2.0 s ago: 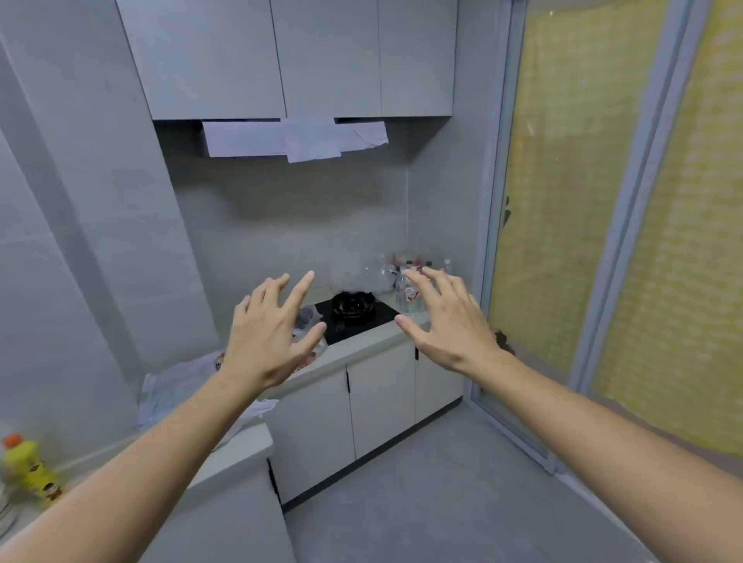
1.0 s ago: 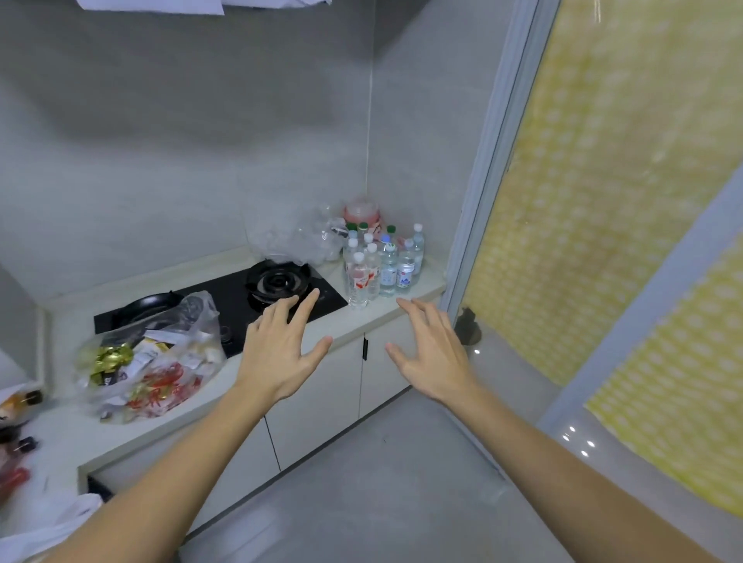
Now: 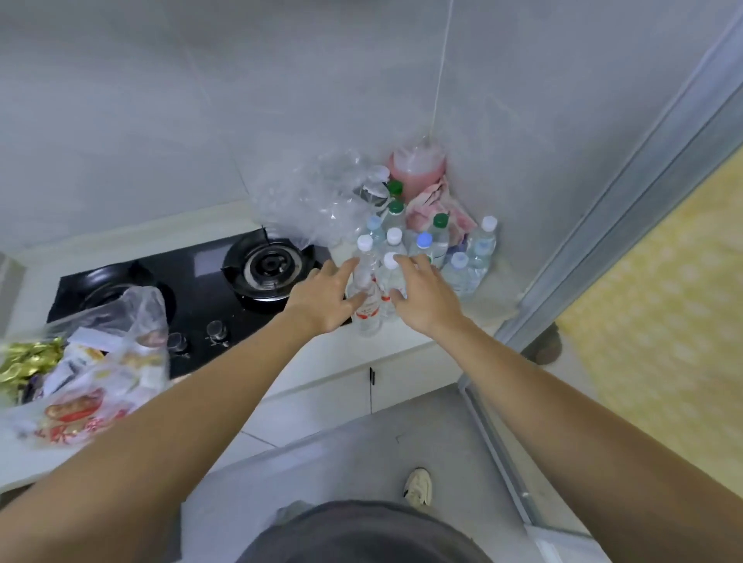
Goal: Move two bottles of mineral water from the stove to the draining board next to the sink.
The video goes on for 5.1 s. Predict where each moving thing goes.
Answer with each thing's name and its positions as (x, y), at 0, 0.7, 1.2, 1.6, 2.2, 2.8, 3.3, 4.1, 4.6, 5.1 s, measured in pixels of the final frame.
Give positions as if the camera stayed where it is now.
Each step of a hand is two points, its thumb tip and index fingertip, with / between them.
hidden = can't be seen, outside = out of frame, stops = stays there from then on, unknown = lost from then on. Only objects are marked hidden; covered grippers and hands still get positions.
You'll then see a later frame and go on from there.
red-label water bottle with white cap: (368, 311) (367, 310) (296, 343) (282, 351) (286, 357) (249, 344) (37, 411) hidden hidden hidden
red-label water bottle with white cap: (390, 287) (388, 294) (349, 322) (331, 330) (342, 333) (323, 313) (160, 303) hidden hidden hidden
left hand: (365, 293)/(356, 258) (371, 293)/(362, 282) (300, 325)/(289, 320) (282, 338)/(272, 329) (300, 374)/(285, 351) (277, 362)/(264, 345) (83, 422)/(58, 401) unknown
right hand: (394, 291)/(396, 260) (384, 276)/(391, 262) (341, 304)/(348, 291) (316, 320)/(324, 304) (329, 359)/(332, 327) (306, 354)/(311, 331) (151, 369)/(138, 322) unknown

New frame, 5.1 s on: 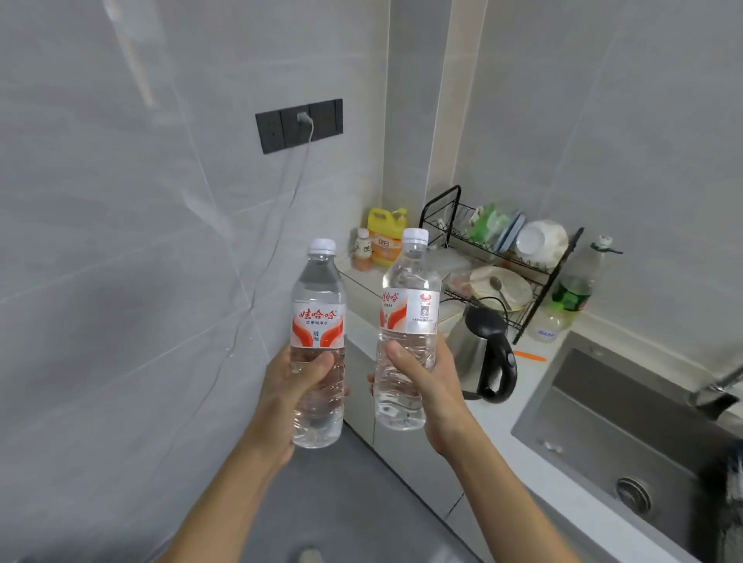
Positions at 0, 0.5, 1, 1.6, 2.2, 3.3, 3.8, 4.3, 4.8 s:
red-label water bottle with white cap: (318, 345) (349, 198) (382, 208) (389, 238) (399, 234) (403, 232) stops
red-label water bottle with white cap: (407, 331) (405, 227) (419, 238) (421, 270) (427, 269) (426, 266) (428, 268) (423, 267) hidden
left hand: (332, 360)/(333, 348) (365, 224)/(359, 225) (391, 242)/(383, 229) (397, 270)/(395, 264) (410, 258)/(413, 250) (415, 254)/(422, 248) (416, 257)/(424, 248) (415, 257)/(425, 248) (454, 240)/(462, 231)
right hand: (385, 349)/(392, 332) (396, 222)/(404, 222) (402, 245)/(421, 237) (409, 272)/(430, 264) (421, 267)/(439, 259) (435, 256)/(436, 250) (431, 260)/(444, 256) (426, 260)/(439, 252) (463, 250)/(478, 253)

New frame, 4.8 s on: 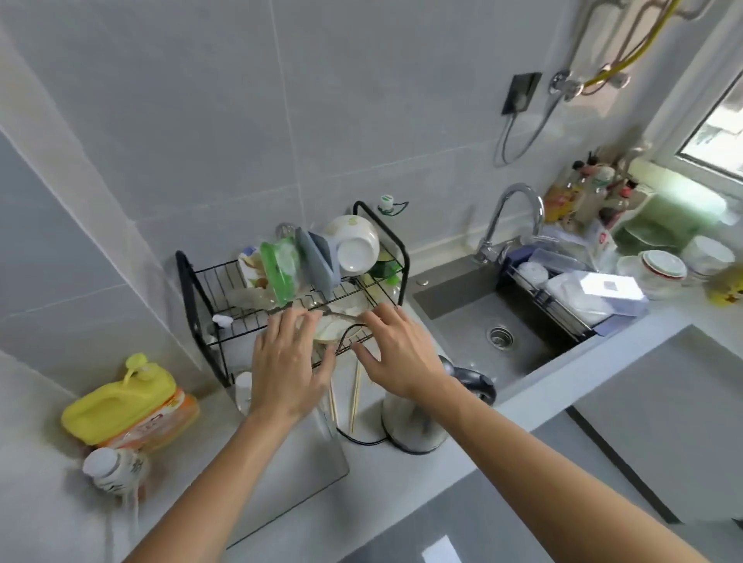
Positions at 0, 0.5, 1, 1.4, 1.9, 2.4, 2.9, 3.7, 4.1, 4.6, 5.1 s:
left hand: (330, 343)/(317, 320) (702, 367)/(688, 317) outside outside outside unknown
right hand: (354, 343)/(363, 324) outside outside outside unknown

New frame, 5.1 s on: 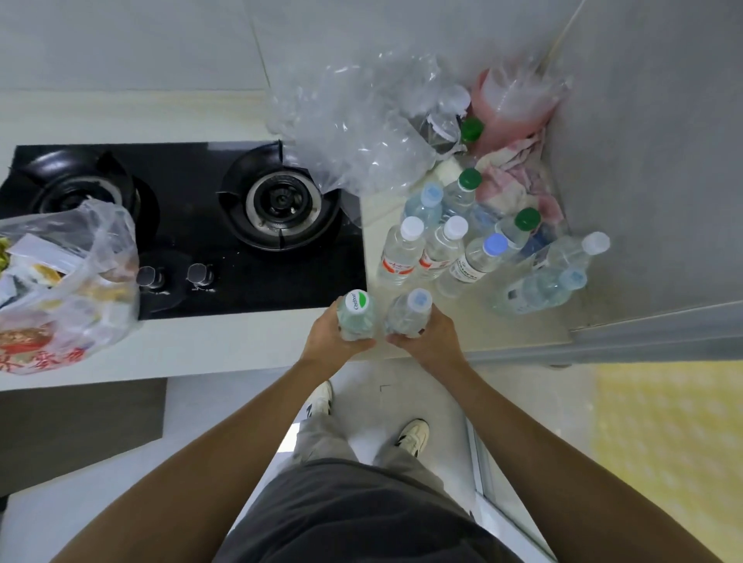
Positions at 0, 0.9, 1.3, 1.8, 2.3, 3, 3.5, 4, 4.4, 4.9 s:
pale-label water bottle with green and white cap: (356, 317) (143, 377) outside hidden hidden hidden hidden hidden hidden hidden
blue-label water bottle with pale blue cap: (407, 316) (273, 304) outside hidden hidden hidden hidden hidden hidden hidden
left hand: (374, 347)/(357, 312) (180, 436)/(137, 388) unknown
right hand: (388, 342)/(404, 312) (266, 387)/(261, 312) outside unknown

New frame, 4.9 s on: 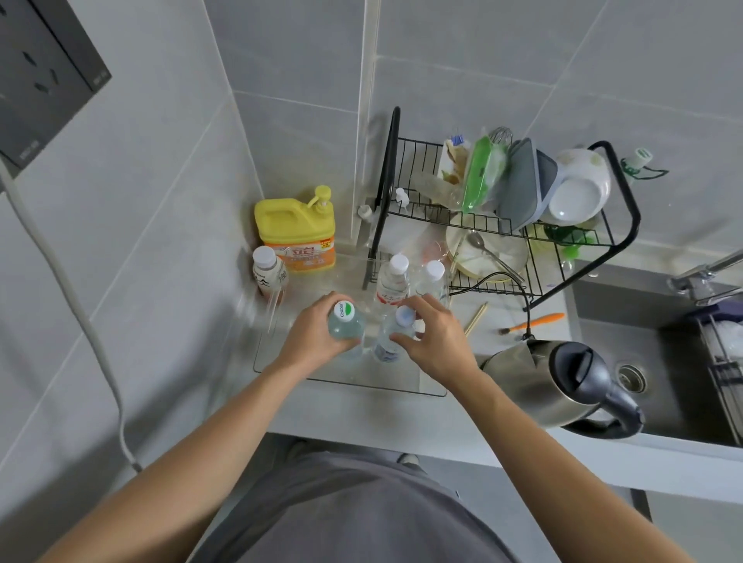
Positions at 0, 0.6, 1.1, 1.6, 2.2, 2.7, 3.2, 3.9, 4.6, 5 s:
pale-label water bottle with green and white cap: (346, 327) (322, 315) (315, 280) (327, 280) (326, 281) (326, 280) (331, 288) (329, 285) (352, 300) (374, 315)
blue-label water bottle with pale blue cap: (396, 333) (361, 320) (349, 286) (358, 287) stops
left hand: (361, 344)/(352, 311) (329, 299)/(324, 279) (324, 272)/(317, 258) (332, 273)/(329, 257) (330, 274)/(328, 256) (332, 282)/(330, 247) (335, 281)/(331, 252) (322, 272)/(331, 257) (391, 223)/(384, 191) (692, 353)/(715, 297)
right hand: (389, 339)/(397, 310) (349, 302)/(353, 275) (343, 261)/(350, 240) (351, 268)/(361, 244) (356, 275)/(358, 251) (356, 276)/(356, 250) (354, 272)/(357, 246) (370, 264)/(356, 246) (408, 251)/(413, 240) (733, 401)/outside

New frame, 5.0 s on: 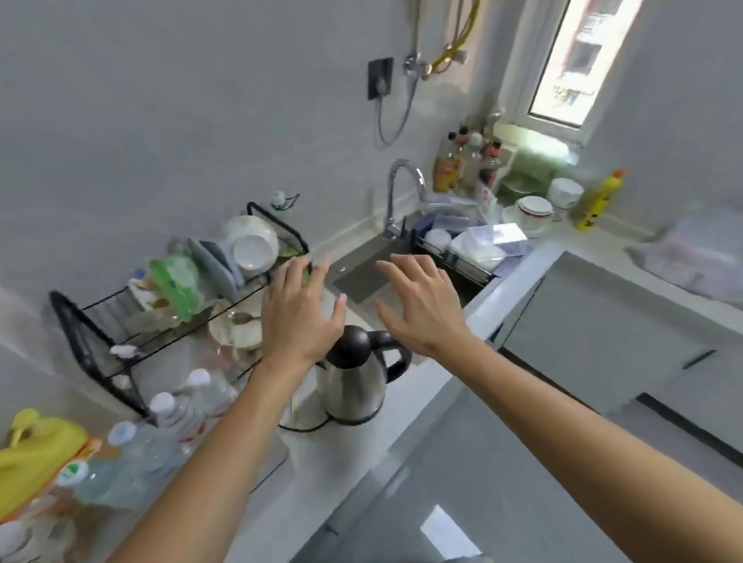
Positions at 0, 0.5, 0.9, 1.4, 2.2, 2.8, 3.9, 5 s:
left hand: (342, 296)/(327, 259) outside outside outside outside outside outside outside
right hand: (378, 301)/(382, 267) outside outside outside outside outside outside outside

